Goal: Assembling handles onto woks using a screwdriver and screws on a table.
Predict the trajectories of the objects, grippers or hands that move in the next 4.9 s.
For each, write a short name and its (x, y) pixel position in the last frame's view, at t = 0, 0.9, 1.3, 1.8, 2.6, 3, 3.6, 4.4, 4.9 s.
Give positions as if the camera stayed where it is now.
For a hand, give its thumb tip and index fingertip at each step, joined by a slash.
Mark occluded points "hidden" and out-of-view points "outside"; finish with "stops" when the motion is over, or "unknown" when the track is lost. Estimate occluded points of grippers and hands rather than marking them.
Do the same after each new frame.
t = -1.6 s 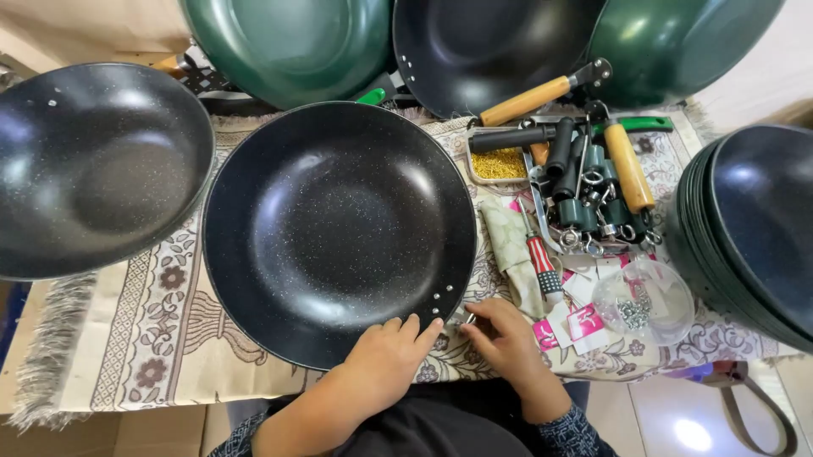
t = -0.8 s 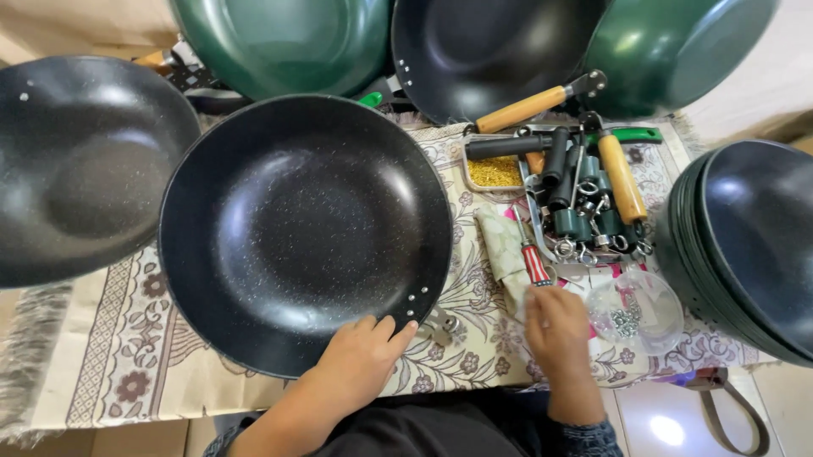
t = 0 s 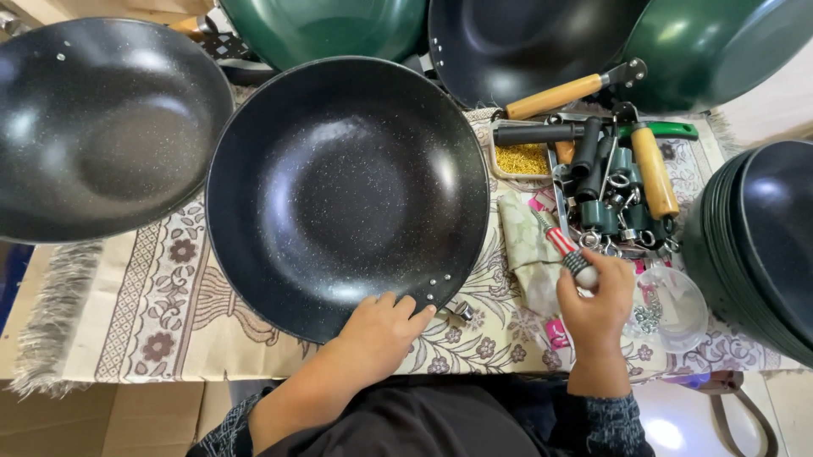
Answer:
black speckled wok with metal bracket: (347, 199) (352, 198) (353, 196) (367, 190) (393, 185) (411, 202) (425, 231) (442, 227) (447, 235)
American flag pattern screwdriver: (568, 253) (573, 277) (562, 273) (487, 227) (470, 264) (507, 268) (530, 245) (480, 188) (437, 182)
left hand: (406, 337)/(429, 305) (413, 333)/(429, 306) (415, 331)/(430, 309) (410, 342)/(424, 313) (346, 322)/(360, 314) (300, 290)/(320, 285) (305, 324)/(309, 317) (322, 198)/(328, 187) (336, 177)/(343, 163)
right hand: (568, 271)/(585, 253) (568, 282)/(604, 256) (551, 285)/(591, 255) (502, 214)/(502, 195) (497, 249)/(493, 226) (559, 264)/(542, 236) (564, 274)/(560, 250) (486, 229)/(491, 182) (450, 207)/(450, 179)

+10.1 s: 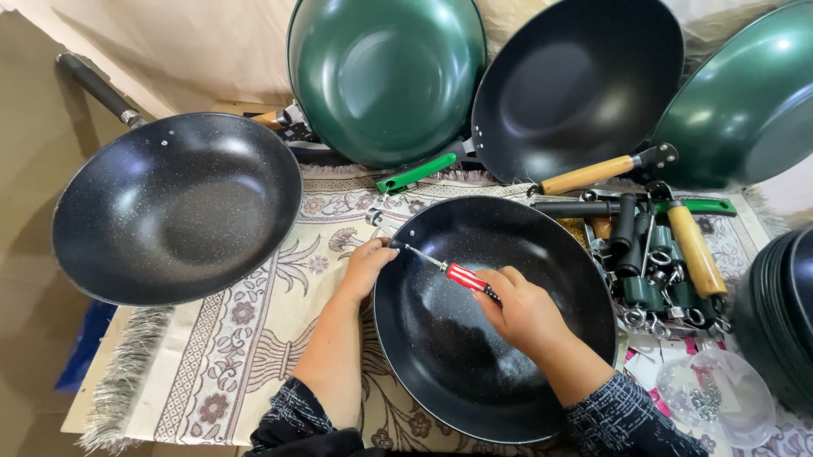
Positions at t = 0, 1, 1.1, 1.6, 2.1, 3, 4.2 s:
American flag pattern screwdriver: (464, 277) (464, 281) (464, 278) (463, 278) (464, 273) (466, 272) (480, 263)
right hand: (476, 297)/(478, 276) (482, 297)/(480, 278) (483, 296)/(481, 277) (481, 297)/(479, 277) (479, 292)/(476, 272) (491, 292)/(491, 273) (500, 283)/(497, 260)

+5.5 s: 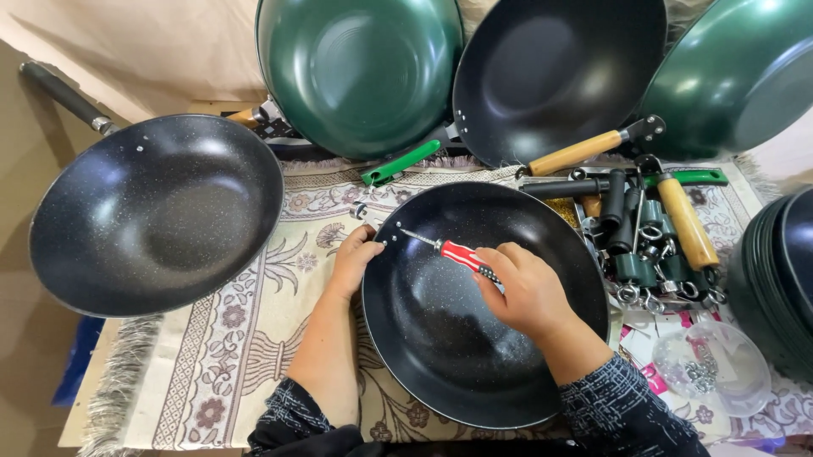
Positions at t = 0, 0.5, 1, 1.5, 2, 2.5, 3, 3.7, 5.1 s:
black speckled wok with metal bracket: (484, 303) (488, 302) (486, 303) (484, 303) (474, 306) (427, 299) (428, 299) (434, 292) (456, 283)
American flag pattern screwdriver: (459, 255) (454, 258) (455, 258) (453, 261) (469, 261) (594, 258) hidden hidden hidden
left hand: (382, 246)/(382, 240) (381, 246)/(380, 237) (379, 247)/(378, 236) (380, 247)/(377, 234) (379, 250)/(374, 239) (340, 243)/(335, 230) (340, 241)/(336, 231) (346, 235)/(342, 229) (348, 228)/(347, 215)
right hand: (477, 275)/(477, 250) (474, 278)/(472, 252) (488, 283)/(483, 258) (476, 284)/(476, 258) (491, 286)/(488, 256) (596, 290)/(613, 268) (563, 301)/(568, 273) (556, 302)/(557, 291) (547, 366)/(549, 349)

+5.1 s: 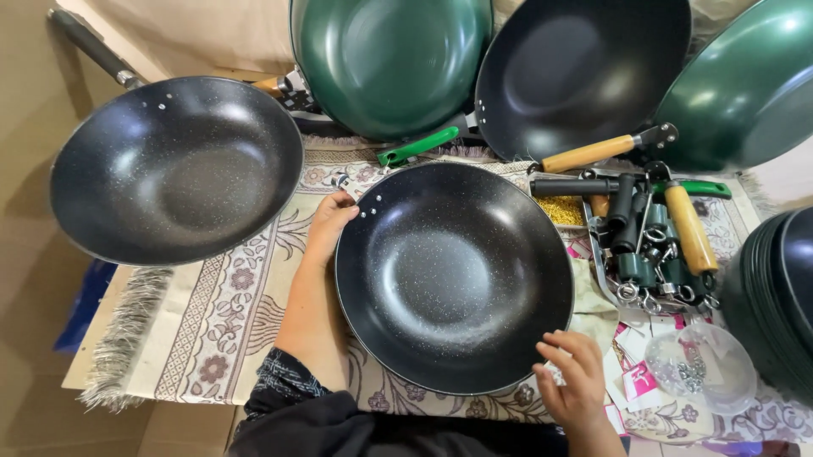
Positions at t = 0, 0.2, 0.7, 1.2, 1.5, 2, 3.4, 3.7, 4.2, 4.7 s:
black speckled wok with metal bracket: (453, 277) (454, 276) (453, 286) (460, 280) (454, 284) (451, 280) (412, 292) (410, 291) (412, 288) (409, 294)
left hand: (352, 212)/(353, 199) (330, 219)/(323, 199) (354, 319)/(351, 286) (347, 238)/(342, 212) (341, 288)/(327, 267) (324, 313)/(325, 289) (295, 348)/(287, 316) (298, 351)/(289, 314) (277, 366)/(262, 331) (267, 348)/(262, 320)
right hand: (536, 364)/(540, 347) (528, 371)/(533, 355) (550, 359)/(552, 343) (526, 382)/(534, 363) (547, 357)/(552, 325) (530, 360)/(533, 324) (517, 338)/(513, 293) (525, 322)/(526, 295) (518, 345)/(520, 326) (499, 383)/(503, 351)

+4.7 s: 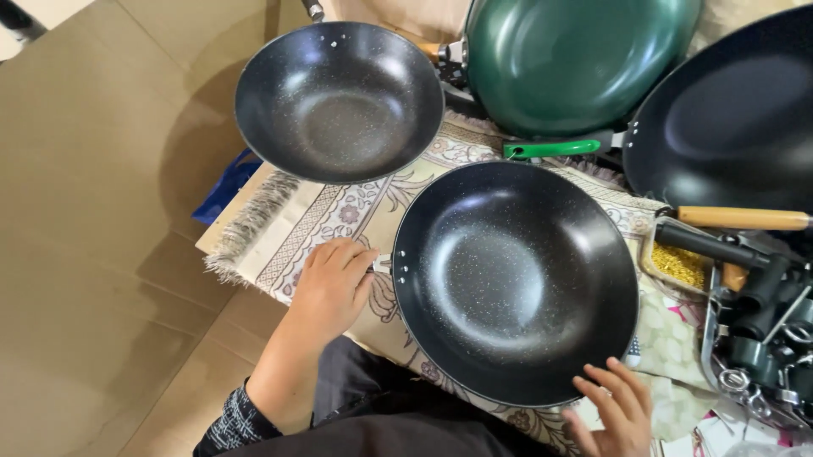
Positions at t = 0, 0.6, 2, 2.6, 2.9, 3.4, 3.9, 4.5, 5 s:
black speckled wok with metal bracket: (514, 283) (518, 281) (480, 257) (462, 256) (460, 250) (462, 245) (457, 255) (454, 258) (457, 262)
black cylindrical wok handle: (762, 287) (762, 287) (762, 287) (762, 287) (762, 287) (762, 287) (798, 289) outside (703, 372)
left hand: (371, 276)/(377, 251) (392, 309)/(399, 275) (615, 377)/(621, 361) (605, 324)/(625, 333) (598, 317)/(623, 333) (604, 326)/(619, 337) (606, 328)/(623, 336) (623, 343)/(618, 318) (622, 339)/(627, 333)
right hand: (561, 410)/(578, 382) (607, 397)/(629, 384) (663, 454)/(691, 435) outside outside (807, 348)/outside (751, 307)/(783, 306) outside (774, 406)/(787, 381)

